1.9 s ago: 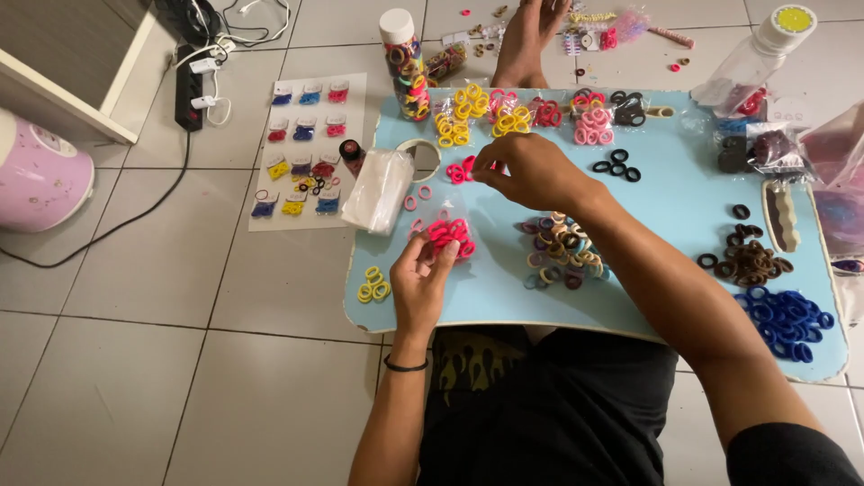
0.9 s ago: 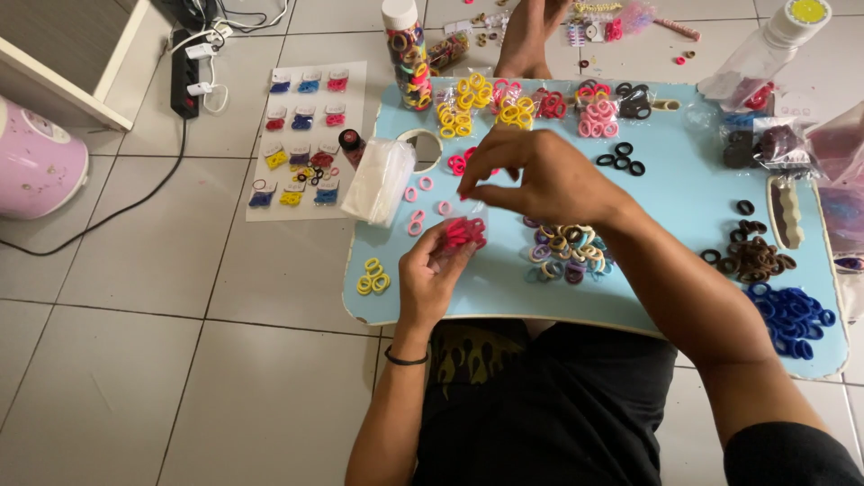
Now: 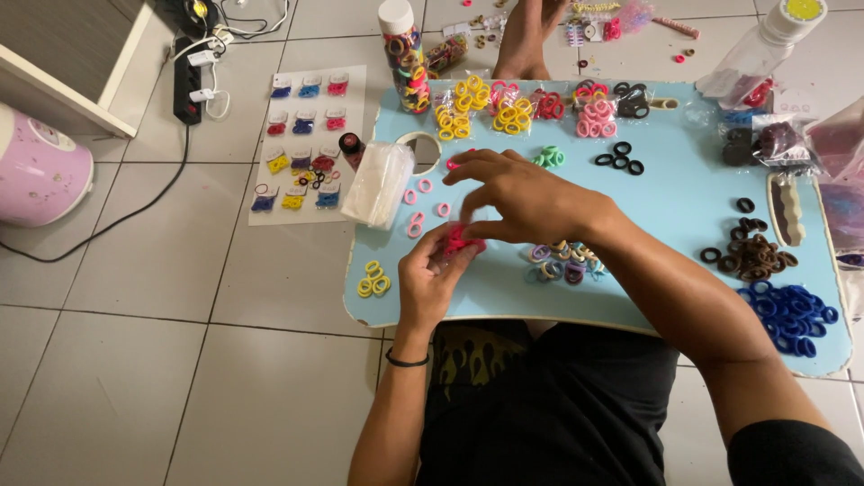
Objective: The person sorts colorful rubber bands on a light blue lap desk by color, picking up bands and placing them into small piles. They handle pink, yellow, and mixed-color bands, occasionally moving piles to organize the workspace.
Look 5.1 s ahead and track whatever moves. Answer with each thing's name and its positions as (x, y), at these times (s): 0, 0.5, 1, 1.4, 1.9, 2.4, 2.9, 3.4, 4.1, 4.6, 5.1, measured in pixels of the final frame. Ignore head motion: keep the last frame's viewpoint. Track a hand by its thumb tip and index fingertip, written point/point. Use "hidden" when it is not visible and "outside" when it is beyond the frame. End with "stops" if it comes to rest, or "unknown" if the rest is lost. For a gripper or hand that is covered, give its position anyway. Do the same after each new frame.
small clear bag filled with hot pink bands: (460, 239) (459, 193) (510, 149) (550, 180) (560, 202) (556, 205) (559, 220) (588, 358) (576, 297) (554, 238) (540, 160)
left hand: (476, 249)/(464, 225) (459, 217)/(448, 188) (486, 125)/(483, 122) (527, 161)/(523, 159) (541, 175)/(543, 168) (531, 180)/(542, 184) (553, 202)/(557, 195) (568, 339)/(576, 336) (546, 287)/(545, 280) (539, 260)/(527, 241) (502, 160)/(477, 128)
right hand: (466, 238)/(468, 229) (467, 179)/(464, 167) (530, 118)/(533, 100) (566, 152)/(571, 142) (571, 175)/(573, 166) (561, 183)/(564, 177) (560, 206)/(559, 195) (614, 352)/(601, 339) (603, 298)/(600, 289) (533, 264)/(535, 252) (541, 172)/(544, 147)

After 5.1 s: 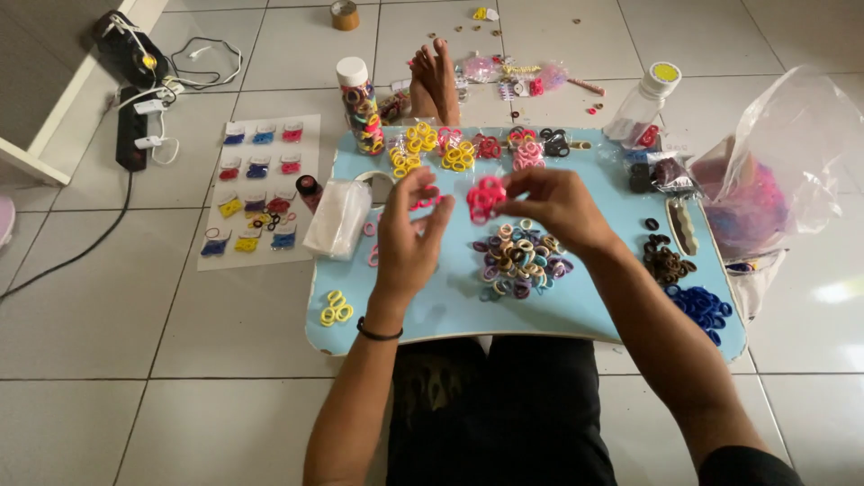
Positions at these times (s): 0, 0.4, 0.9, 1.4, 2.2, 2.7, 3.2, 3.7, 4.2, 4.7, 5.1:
small clear bag filled with hot pink bands: (486, 200) (486, 138) (495, 145) stops
left hand: (452, 200)/(428, 173) (401, 261)/(413, 236) (430, 359)/(435, 357) (389, 343)/(392, 338) (393, 326)/(396, 320) (395, 322)/(399, 316) (400, 320)/(403, 311) (404, 325)/(409, 315) (400, 344)/(405, 330) (322, 361)/(322, 368) (326, 320)/(322, 293)
right hand: (487, 210)/(489, 188) (493, 141)/(505, 133) (516, 145)/(525, 137) (534, 168)/(557, 193) (535, 173)/(553, 198) (532, 176)/(553, 199) stops

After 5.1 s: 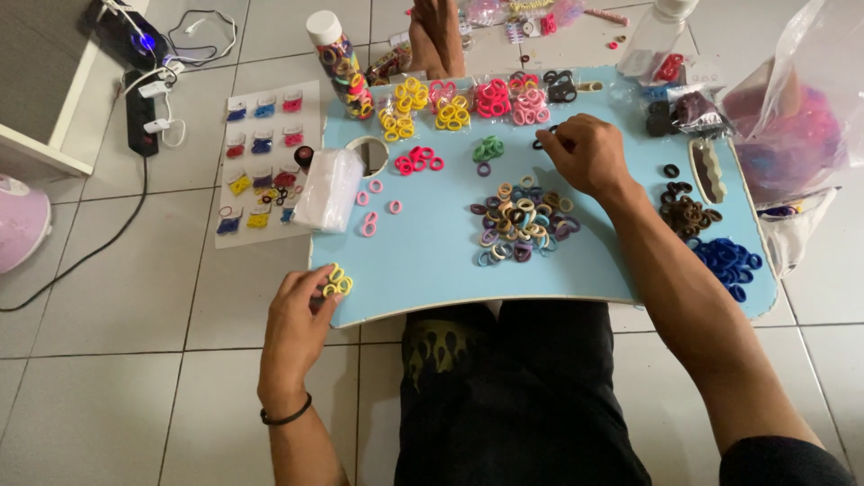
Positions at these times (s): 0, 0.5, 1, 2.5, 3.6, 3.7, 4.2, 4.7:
small clear plastic bag: hidden hidden hidden (481, 244) (485, 269) (486, 278) (489, 282) (490, 284)
bunch of pale yellow bands: (337, 282) (356, 275) (364, 264) stops
left hand: (336, 295)/(331, 268) (351, 287)/(349, 263) (318, 206)/(311, 191) (463, 237)/(467, 227) (492, 274)/(485, 259) (490, 276)/(492, 262) (487, 266)/(485, 260) (496, 274)/(498, 259)
right hand: (543, 131)/(568, 156) (545, 131)/(569, 158) (544, 138)/(570, 159) (491, 235)/(492, 228) (495, 268)/(491, 257) (493, 268)/(494, 262) (496, 262)/(503, 262) (498, 282)/(486, 271)

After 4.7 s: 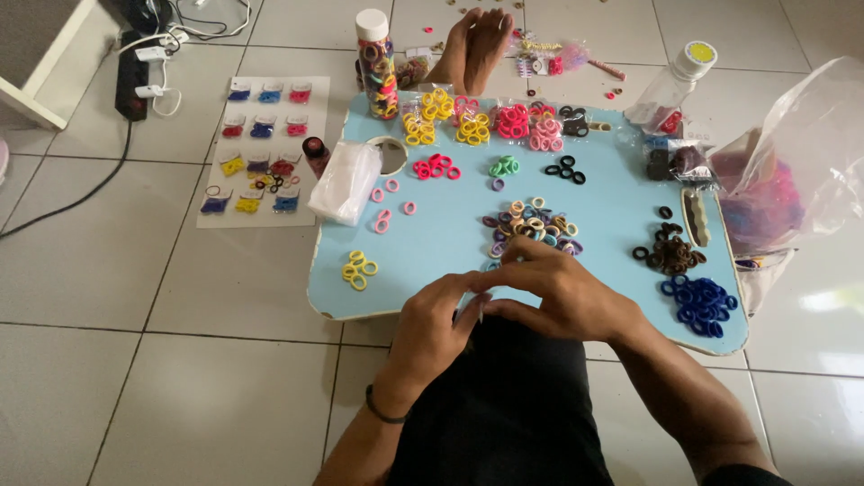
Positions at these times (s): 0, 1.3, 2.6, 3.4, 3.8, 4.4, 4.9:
small clear plastic bag: (478, 305) hidden hidden (468, 271) (429, 247) stops
hot pink band: hidden hidden hidden hidden hidden (421, 174) (423, 211)
left hand: (483, 296)/(488, 281) (493, 334)/(486, 320) (498, 337)/(503, 319) (479, 282)/(477, 261) (442, 252)/(437, 231) stops
right hand: (489, 303)/(479, 291) (459, 368)/(492, 352) (479, 331)/(472, 326) (512, 209)/(513, 193) (431, 174)/(420, 160) (428, 170)/(424, 166) (425, 211)/(419, 203)

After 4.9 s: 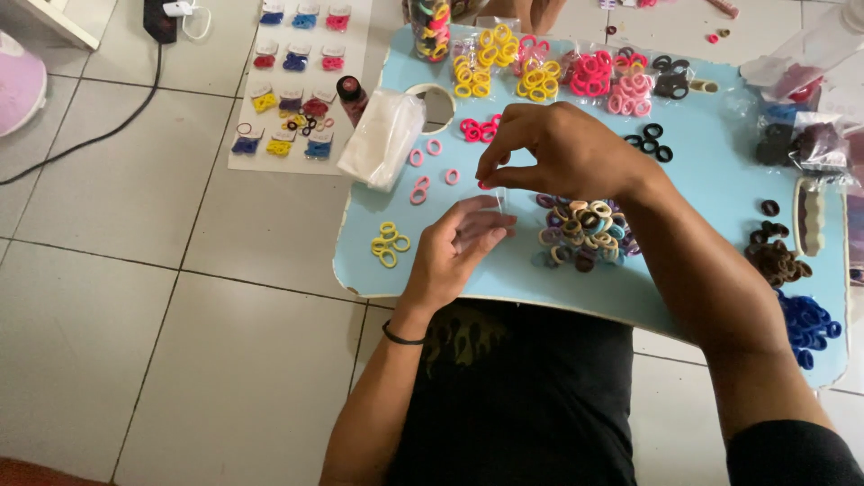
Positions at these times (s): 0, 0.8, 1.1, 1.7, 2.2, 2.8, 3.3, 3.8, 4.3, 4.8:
hot pink band: (483, 184) (500, 233) (498, 231) (495, 228) (492, 226) (488, 221) (491, 225) stops
hot pink band: hidden (514, 137) (514, 137) (514, 137) (514, 137) (512, 126) (496, 169) (480, 225) stops
left hand: (503, 232)/(500, 200) (508, 238)/(512, 222) (507, 233)/(509, 222) (508, 231)/(505, 209) (502, 231)/(504, 216) (497, 226)/(493, 204) (502, 229)/(498, 206) (495, 231)/(490, 209) (501, 232)/(497, 202) (502, 231)/(502, 208)
right hand: (487, 183)/(480, 173) (516, 219)/(508, 229) (530, 234)/(506, 234) (521, 225)/(505, 229) (519, 117)/(518, 122) (517, 126)/(512, 115) (498, 165)/(489, 158) (509, 226)/(489, 217) (498, 131)/(503, 114) (508, 135)/(503, 125)

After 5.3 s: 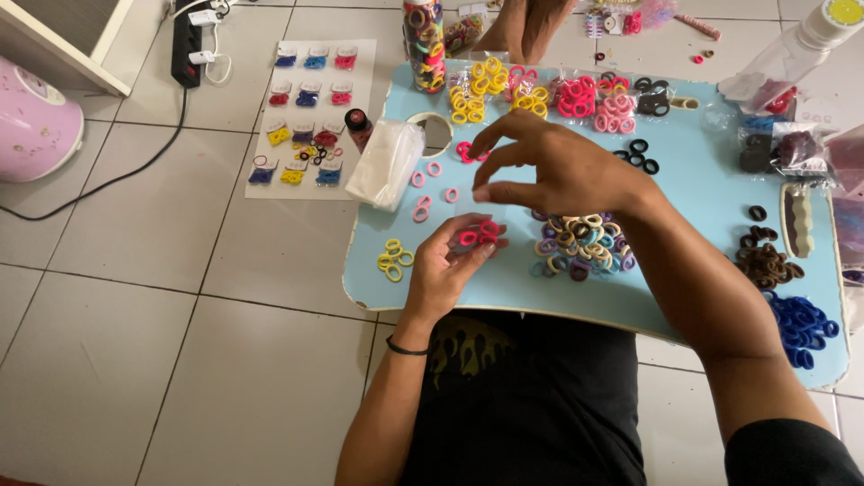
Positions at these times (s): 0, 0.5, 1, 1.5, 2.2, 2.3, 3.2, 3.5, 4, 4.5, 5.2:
small clear plastic bag: (481, 227) (478, 231) (475, 241) (475, 251) (485, 235) (485, 228) (476, 220) (478, 220) (479, 226) (484, 222) (482, 219)
hot pink band: hidden hidden hidden hidden hidden hidden (483, 146) (484, 145) (480, 229) stops
left hand: (494, 247)/(488, 214) (494, 249)/(486, 213) (499, 249)/(494, 226) (500, 252)/(494, 246) (495, 246)/(502, 240) (494, 246)/(500, 237) (483, 240)/(484, 219) (486, 240)/(486, 220) (488, 243)/(488, 223) (491, 245)/(490, 228) (489, 245)/(490, 231)
right hand: (479, 195)/(476, 188) (491, 236)/(466, 225) (491, 251)/(463, 250) (485, 251)/(466, 258) (484, 235)/(456, 226) (480, 170)/(464, 171) (485, 145)/(487, 142) (492, 147)/(484, 136) (478, 211)/(485, 208) (487, 134)/(489, 131) (492, 152)/(494, 140)

